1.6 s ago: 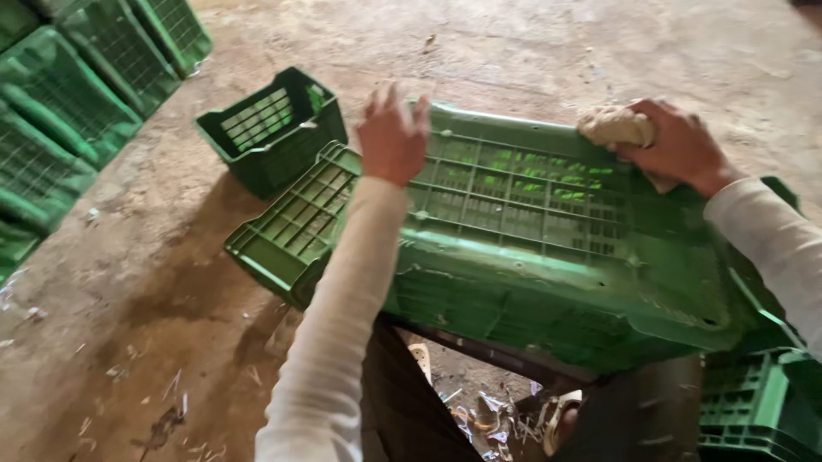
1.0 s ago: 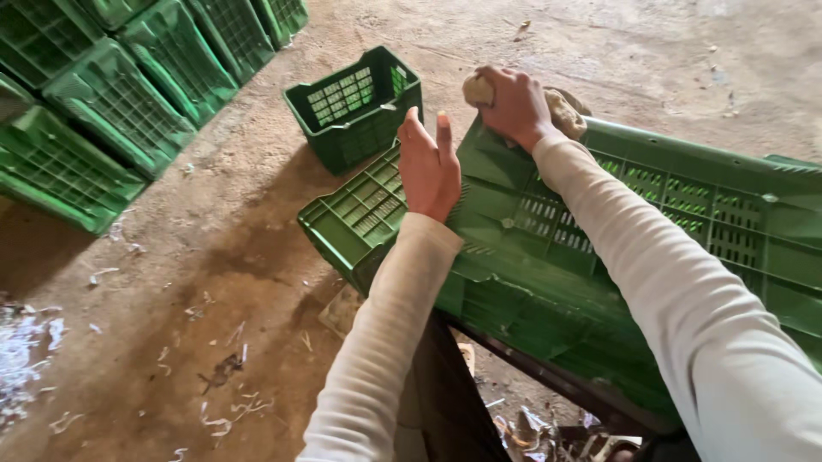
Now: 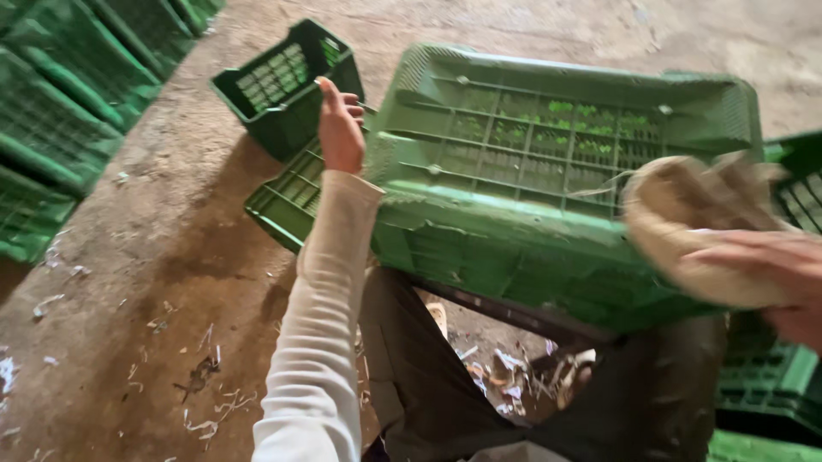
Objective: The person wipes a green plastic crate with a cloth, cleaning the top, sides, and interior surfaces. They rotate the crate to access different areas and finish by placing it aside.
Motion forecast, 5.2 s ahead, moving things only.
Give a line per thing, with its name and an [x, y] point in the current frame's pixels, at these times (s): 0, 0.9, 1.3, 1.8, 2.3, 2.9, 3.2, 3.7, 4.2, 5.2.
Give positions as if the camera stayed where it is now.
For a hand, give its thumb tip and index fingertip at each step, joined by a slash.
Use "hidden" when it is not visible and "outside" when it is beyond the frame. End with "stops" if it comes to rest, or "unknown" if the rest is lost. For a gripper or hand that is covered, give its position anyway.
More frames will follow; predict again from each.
green plastic crate: [559, 186] [553, 178] [548, 176] [560, 173] [556, 176] [549, 174] [547, 167] [550, 173] [544, 185] [533, 177]
beige cloth: [700, 221] [450, 171] [679, 168] [473, 106] [416, 107] [701, 125] [653, 78] [415, 38] [660, 85] [543, 172]
left hand: [317, 85]/[354, 98] [351, 84]/[361, 98] [364, 84]/[366, 97] [347, 79]/[366, 97] [322, 69]/[349, 90] [363, 90]/[361, 102] [374, 94]/[358, 103] [325, 77]/[338, 85] [336, 98]/[342, 112] [354, 105]/[352, 108]
right hand: [726, 306]/[676, 258] [462, 223]/[417, 202] [703, 202]/[682, 157] [437, 132]/[415, 95] [416, 135]/[394, 127] [699, 146]/[696, 124] [648, 94]/[647, 53] [401, 79]/[351, 36] [660, 73]/[639, 50] [496, 218]/[481, 204]

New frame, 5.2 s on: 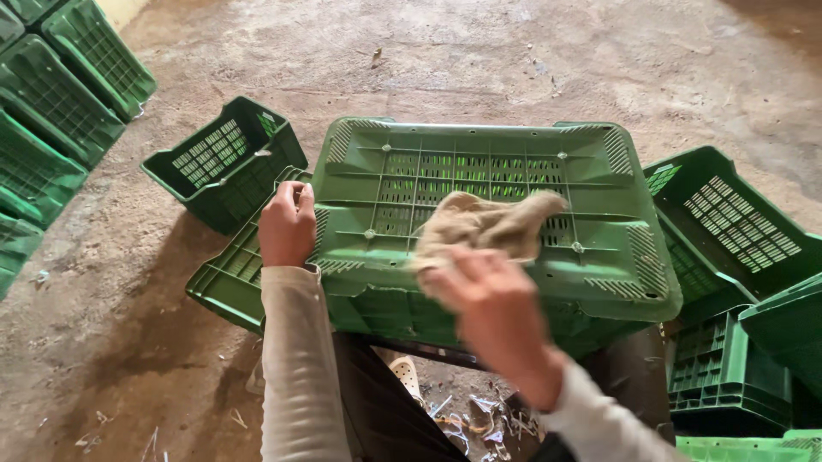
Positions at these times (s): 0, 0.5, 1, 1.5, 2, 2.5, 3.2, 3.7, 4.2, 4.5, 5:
green plastic crate: [482, 231] [483, 230] [492, 227] [494, 220] [487, 231] [498, 223] [491, 222] [479, 227] [482, 226] [488, 231] [491, 232]
beige cloth: [482, 234] [552, 238] [600, 230] [484, 213] [568, 201] [456, 253] [365, 213] [618, 208] [518, 144] [457, 135] [414, 123]
left hand: [306, 187]/[305, 189] [304, 188]/[303, 188] [348, 189]/[343, 166] [411, 190]/[401, 162] [420, 194]/[402, 161] [383, 206]/[386, 184] [301, 180]/[345, 177] [343, 198]/[350, 183] [398, 207]/[381, 173] [377, 184]/[353, 157] [378, 186]/[353, 165]
right hand: [448, 281]/[431, 270] [573, 273]/[558, 263] [575, 277]/[554, 254] [494, 245]/[472, 240] [583, 267]/[566, 241] [463, 332]/[466, 292] [339, 280]/[323, 261] [619, 242]/[634, 221] [505, 156]/[507, 136] [403, 161]/[396, 144] [373, 162]/[365, 133]

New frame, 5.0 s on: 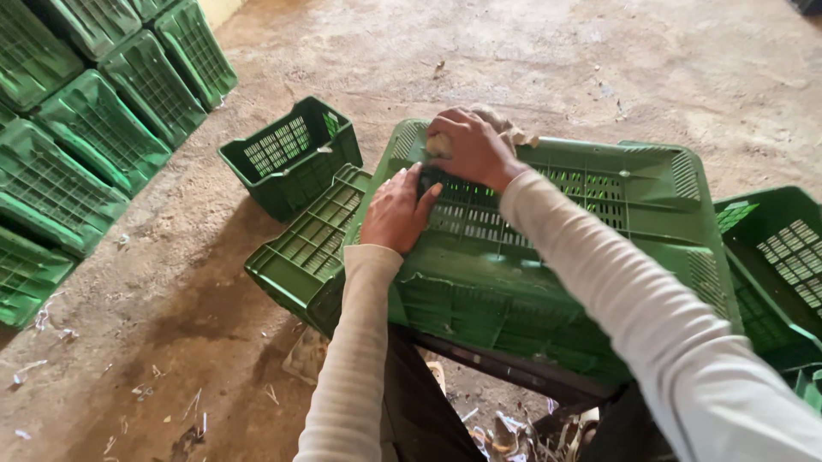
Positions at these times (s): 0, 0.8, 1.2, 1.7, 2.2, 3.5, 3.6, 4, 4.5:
green plastic crate: [542, 246] [532, 245] [545, 244] [535, 241] [537, 240] [547, 247] [548, 237] [537, 221] [541, 230]
beige cloth: [478, 131] [677, 232] [533, 241] [682, 294] [738, 376] [820, 253] [811, 239] [794, 194] [730, 185]
left hand: [436, 187]/[414, 164] [445, 195]/[416, 161] [441, 192]/[417, 163] [439, 188]/[419, 165] [317, 224]/[335, 207] [352, 130]/[347, 136] [358, 133]/[350, 150] [400, 126]/[361, 126] [469, 150]/[435, 129]
right hand: [433, 164]/[429, 136] [660, 277]/[663, 243] [479, 273]/[488, 255] [650, 335]/[670, 335] [734, 360]/[763, 353] outside outside [802, 169]/[821, 142] [700, 205]/[725, 159]

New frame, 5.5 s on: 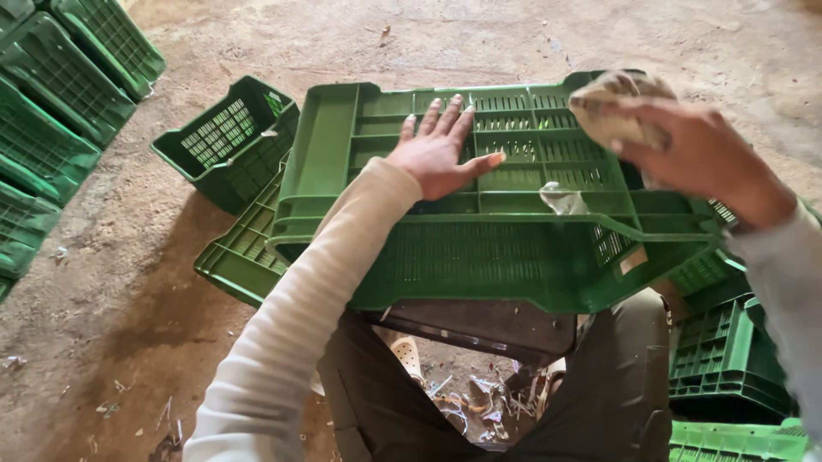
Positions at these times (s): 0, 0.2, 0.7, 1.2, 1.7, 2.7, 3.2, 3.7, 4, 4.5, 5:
beige cloth: [620, 109] [630, 154] [626, 95] [642, 139] [620, 89] [568, 133] [557, 69] [559, 135] [598, 183] [533, 91] [532, 89]
left hand: [499, 159]/[470, 104] [517, 153]/[485, 101] [516, 155]/[490, 102] [515, 155]/[491, 102] [514, 153]/[491, 103] [509, 152]/[490, 104] [508, 151]/[489, 104] [498, 146]/[493, 105] [495, 142]/[491, 102] [506, 129]/[473, 90] [507, 123]/[463, 90]
right hand: [623, 148]/[625, 113] [625, 205]/[614, 155] [615, 122]/[618, 80] [644, 183]/[654, 144] [616, 111]/[626, 67] [585, 146]/[554, 115] [565, 77]/[546, 47] [596, 168]/[550, 155] [620, 233]/[575, 197] [532, 90]/[510, 66] [530, 94]/[512, 60]

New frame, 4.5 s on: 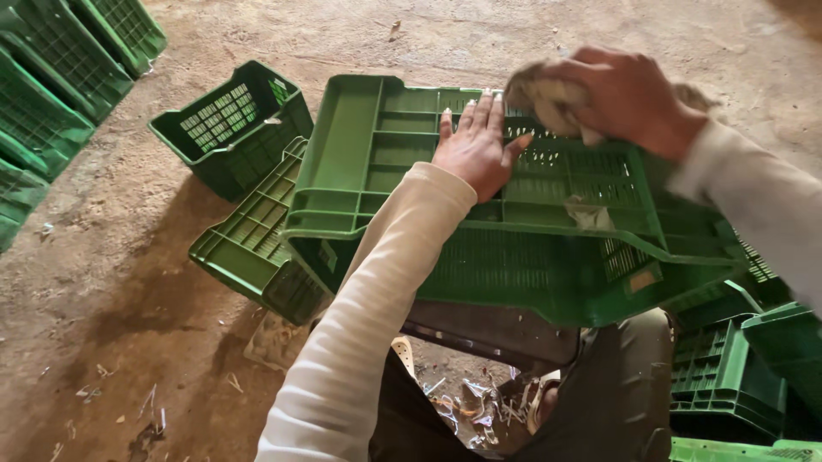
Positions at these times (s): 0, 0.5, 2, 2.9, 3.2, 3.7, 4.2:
green plastic crate: [498, 203] [498, 203] [507, 209] [515, 203] [504, 199] [518, 202] [517, 199]
beige cloth: [559, 99] [556, 97] [532, 107] [612, 161] [532, 98] [484, 107] [627, 171]
left hand: [528, 136]/[496, 94] [530, 130]/[485, 93] [500, 136]/[469, 99] [441, 109]/[430, 74] [386, 156]/[358, 120] [380, 150]/[354, 122] [377, 149]/[352, 122]
right hand: [557, 98]/[538, 73] [553, 102]/[539, 66] [545, 123]/[525, 82] [610, 212]/[604, 160] [504, 104]/[498, 88] [483, 129]/[444, 115] [623, 211]/[593, 188]

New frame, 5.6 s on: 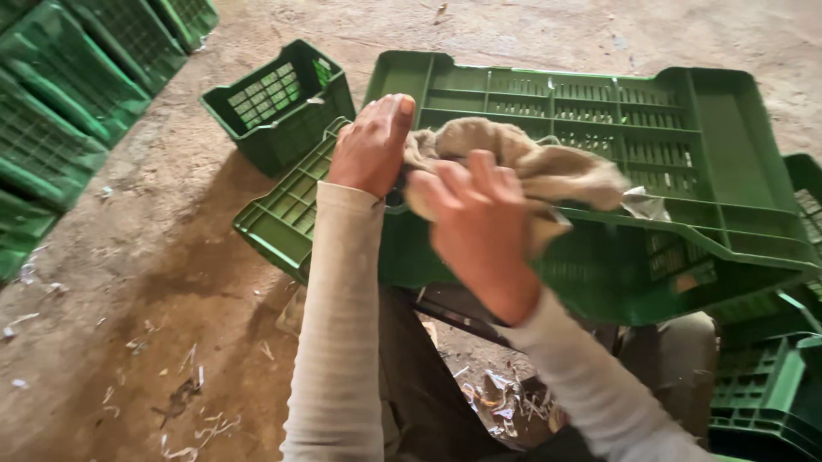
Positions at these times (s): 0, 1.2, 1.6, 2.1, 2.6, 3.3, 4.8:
green plastic crate: [565, 190] [561, 188] [555, 188] [556, 191] [545, 186] [556, 186] [535, 191]
beige cloth: [507, 164] [476, 146] [668, 142] [465, 123] [679, 131] [505, 109] [639, 80]
left hand: [406, 104]/[403, 100] [388, 109]/[390, 100] [416, 115]/[393, 99] [382, 115]/[341, 85] [431, 129]/[418, 89] [448, 137]/[445, 95] [441, 102]/[427, 76]
right hand: [435, 193]/[421, 178] [422, 177]/[407, 142] [658, 156]/[667, 127] [404, 150]/[395, 126] [663, 157]/[671, 128] [456, 95]/[429, 73] [633, 120]/[621, 84]

